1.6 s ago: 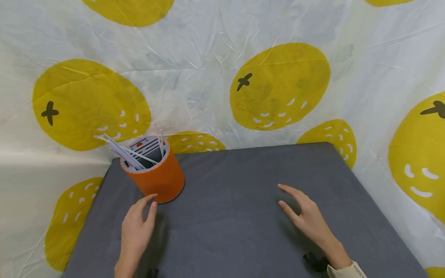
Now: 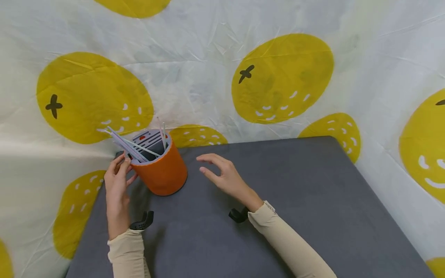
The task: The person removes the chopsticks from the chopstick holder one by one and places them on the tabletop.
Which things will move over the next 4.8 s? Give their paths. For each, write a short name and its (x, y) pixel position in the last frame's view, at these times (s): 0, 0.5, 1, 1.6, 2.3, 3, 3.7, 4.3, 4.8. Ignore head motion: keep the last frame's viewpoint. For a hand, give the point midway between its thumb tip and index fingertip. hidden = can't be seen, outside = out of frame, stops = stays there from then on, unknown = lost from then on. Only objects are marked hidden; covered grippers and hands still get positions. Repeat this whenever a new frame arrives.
pale green chopstick: (165, 139) (165, 139) (165, 139) (163, 139) (174, 130) (201, 142) (207, 178) (202, 188) (202, 190)
right hand: (203, 167) (181, 144) (169, 142) (166, 141) (177, 123) (210, 126) (209, 161) (205, 173) (204, 174)

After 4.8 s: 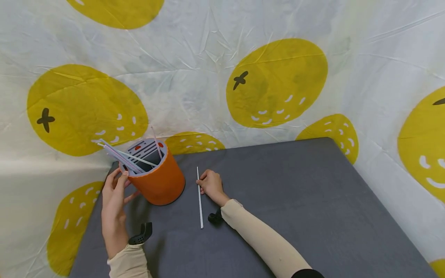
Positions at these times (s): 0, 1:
right hand: (202, 181) (182, 159)

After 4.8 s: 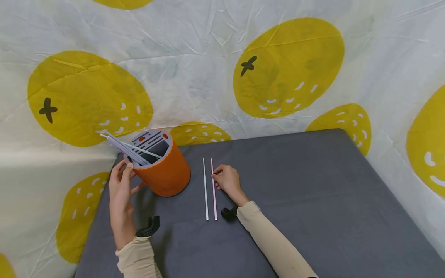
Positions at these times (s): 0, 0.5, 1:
right hand: (217, 175) (217, 175) (206, 167)

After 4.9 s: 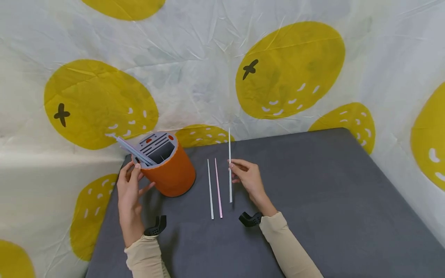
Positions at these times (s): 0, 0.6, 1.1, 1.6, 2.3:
pale green chopstick: (230, 165) (229, 181) (231, 186) (230, 186) (232, 200)
right hand: (233, 164) (233, 177) (234, 180) (233, 180) (199, 159)

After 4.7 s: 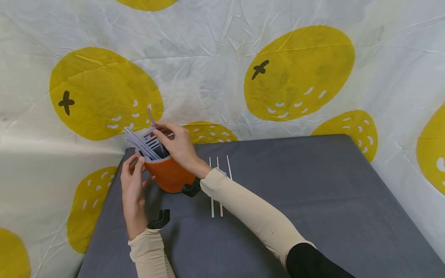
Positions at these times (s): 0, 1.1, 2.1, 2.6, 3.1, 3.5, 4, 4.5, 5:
purple chopstick: (156, 134) (225, 133) (251, 171) (253, 177) stops
right hand: (156, 128) (227, 122) (246, 156) (246, 164) (246, 167) (244, 167) (244, 166) (241, 164) (215, 156)

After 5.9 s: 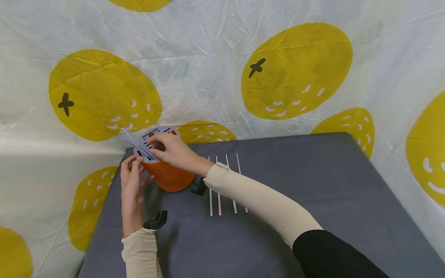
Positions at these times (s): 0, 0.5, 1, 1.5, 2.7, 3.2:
light blue chopstick: hidden (141, 145) (141, 146) (158, 145) (231, 166) (250, 157)
right hand: (153, 149) (150, 152) (155, 152) (161, 151) (235, 165) (253, 151)

